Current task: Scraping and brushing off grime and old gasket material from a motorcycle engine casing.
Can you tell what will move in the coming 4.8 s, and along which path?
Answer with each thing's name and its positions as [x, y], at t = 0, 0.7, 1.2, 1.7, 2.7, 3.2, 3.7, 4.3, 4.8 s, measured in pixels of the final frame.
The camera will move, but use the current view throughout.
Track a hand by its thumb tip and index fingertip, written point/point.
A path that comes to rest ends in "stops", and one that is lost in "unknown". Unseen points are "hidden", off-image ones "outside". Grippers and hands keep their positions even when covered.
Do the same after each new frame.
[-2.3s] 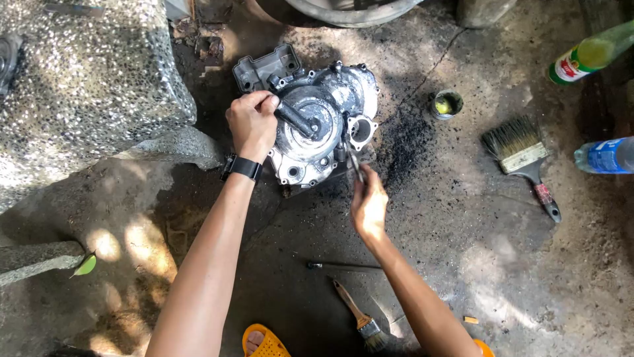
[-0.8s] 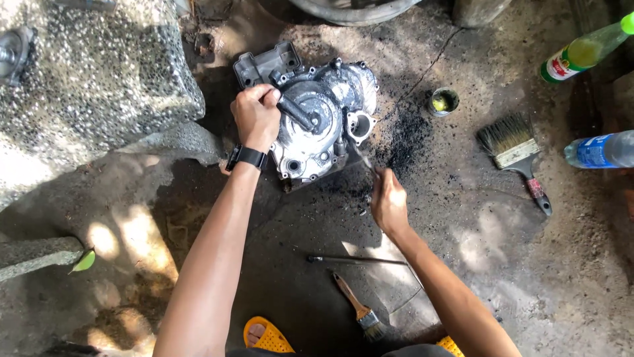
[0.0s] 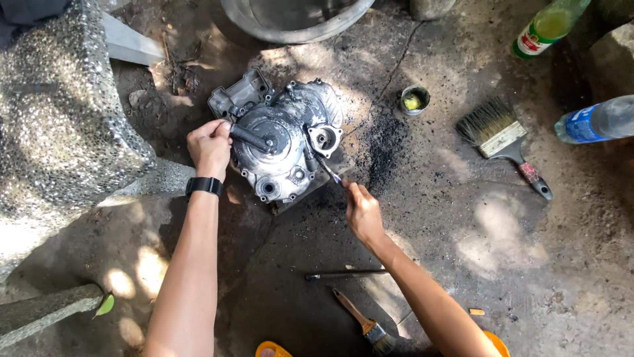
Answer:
small toothbrush: [334, 176] hidden hidden [345, 157] [414, 113] [359, 122] [298, 132] [359, 124] [409, 117]
right hand: [348, 192]/[344, 185] [339, 162]/[345, 162] [334, 153]/[346, 157] [368, 162]/[349, 157] [429, 117]/[429, 119] [311, 161]/[307, 156] [321, 141]/[326, 139] [320, 153]/[331, 160] [422, 126]/[424, 119]

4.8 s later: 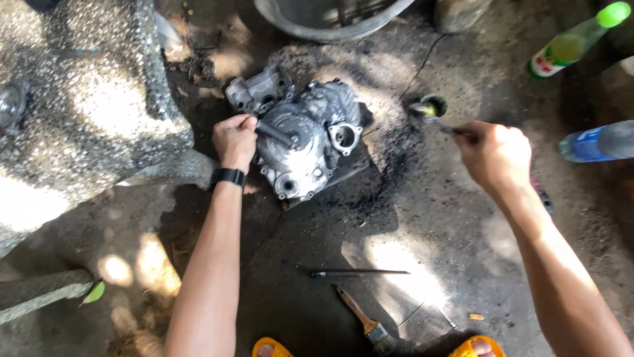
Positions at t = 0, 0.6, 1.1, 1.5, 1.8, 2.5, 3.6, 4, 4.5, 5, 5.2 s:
small toothbrush: [444, 128] [467, 117] [448, 112] [477, 118] [433, 159] [335, 191] [342, 185] [335, 184] [351, 191] [348, 185] [349, 197]
right hand: [456, 138]/[457, 131] [479, 127]/[478, 121] [462, 115]/[459, 122] [480, 131]/[481, 124] [446, 181]/[447, 173] [348, 202]/[339, 195] [352, 200]/[347, 192] [344, 195]/[340, 189] [364, 209]/[360, 196] [361, 202]/[357, 192] [360, 212]/[356, 206]

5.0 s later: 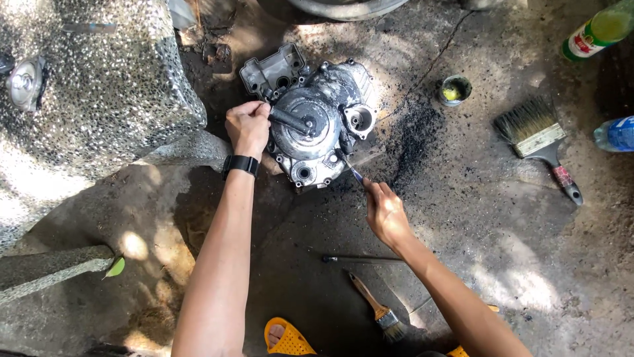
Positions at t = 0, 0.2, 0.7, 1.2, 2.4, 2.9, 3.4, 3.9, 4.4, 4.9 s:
small toothbrush: [357, 175] [357, 187] [341, 186] [349, 190] [352, 190] [366, 196] [361, 166] [348, 184] [358, 162] [361, 166]
right hand: [369, 193]/[365, 182] [369, 202]/[364, 197] [355, 209]/[351, 193] [362, 208]/[357, 195] [363, 208]/[359, 197] [376, 217]/[374, 205] [371, 181]/[368, 177] [352, 199]/[349, 193] [367, 182]/[366, 171] [374, 185]/[370, 170]

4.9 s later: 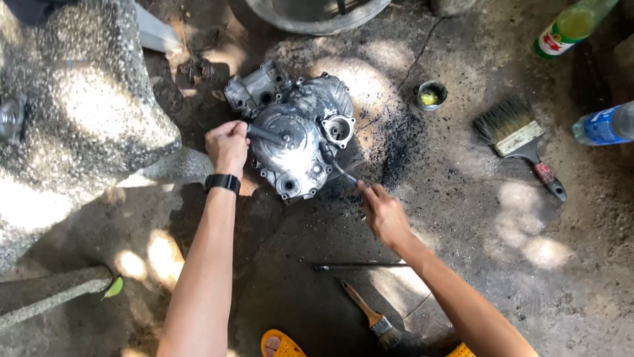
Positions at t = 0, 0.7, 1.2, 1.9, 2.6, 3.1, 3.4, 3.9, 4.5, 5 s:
silver motorcycle engine casing: [298, 137] [298, 136] [296, 136] [293, 138] [291, 141] [286, 141] [289, 137] [284, 141] stops
small toothbrush: [350, 178] [347, 173] [341, 164] [339, 169] [360, 183] [340, 178] [347, 169] [352, 167] [351, 171] [348, 164]
left hand: [245, 124]/[246, 123] [246, 124]/[246, 123] [244, 124]/[243, 124] [243, 124]/[242, 122] [239, 127]/[240, 125] [227, 133]/[230, 132] [230, 129]/[232, 128] [226, 135]/[229, 134] stops
right hand: [364, 196]/[359, 181] [361, 188]/[355, 179] [352, 182]/[344, 159] [359, 196]/[352, 174] [367, 199]/[366, 189] [337, 192]/[339, 184] [343, 189]/[344, 181] [348, 187]/[350, 178] [346, 190]/[348, 181] [350, 177]/[349, 169]

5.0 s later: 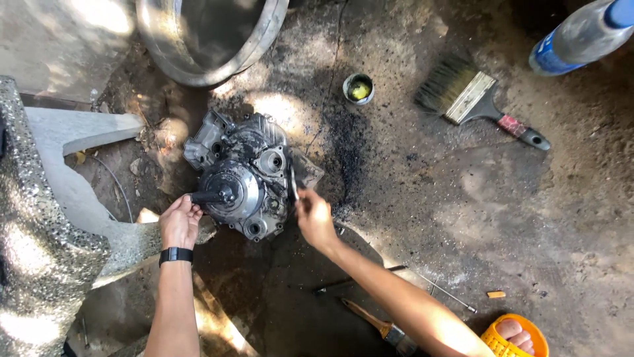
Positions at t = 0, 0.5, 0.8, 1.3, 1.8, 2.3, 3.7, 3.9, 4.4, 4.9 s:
silver motorcycle engine casing: [244, 178] [246, 178] [245, 179] [247, 180] [244, 173] [238, 180] [237, 198] [245, 192] [252, 176] [248, 185]
small toothbrush: [294, 186] [296, 172] [293, 178] [296, 183] [309, 190] [376, 167] [376, 173] [367, 174] [322, 183] [319, 182]
left hand: [187, 196]/[191, 194] [190, 198]/[194, 195] [191, 199]/[196, 195] [190, 198]/[196, 195] [184, 177]/[185, 173] [196, 192]/[192, 190] [196, 232]/[193, 229] [198, 223]/[192, 219] [193, 206]/[190, 200] [194, 218]/[189, 214]
right hand: [300, 198]/[298, 190] [300, 187]/[299, 179] [297, 197]/[297, 186] [303, 198]/[301, 186] [317, 206]/[314, 197] [383, 185]/[382, 171] [387, 189]/[386, 175] [382, 192]/[379, 177] [328, 200]/[332, 194] [330, 196]/[328, 190]

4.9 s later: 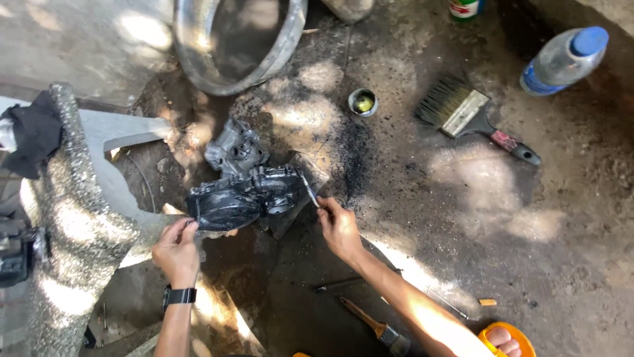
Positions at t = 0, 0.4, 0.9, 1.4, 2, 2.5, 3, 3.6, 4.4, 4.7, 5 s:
silver motorcycle engine casing: [246, 196] [244, 202] [241, 205] [226, 212] [216, 215] stops
small toothbrush: [312, 195] [283, 194] [289, 194] [255, 200] [241, 203] [248, 210] [256, 211] [249, 198] [240, 213] [252, 193] [243, 195]
right hand: [321, 209]/[319, 203] [296, 206]/[292, 196] [302, 207]/[297, 199] [270, 212]/[267, 207] [249, 218]/[256, 212] [271, 229]/[258, 206] [259, 219]/[267, 219] [260, 210]/[259, 197] [257, 229]/[247, 214] [271, 204]/[262, 195] [257, 196]/[249, 193]

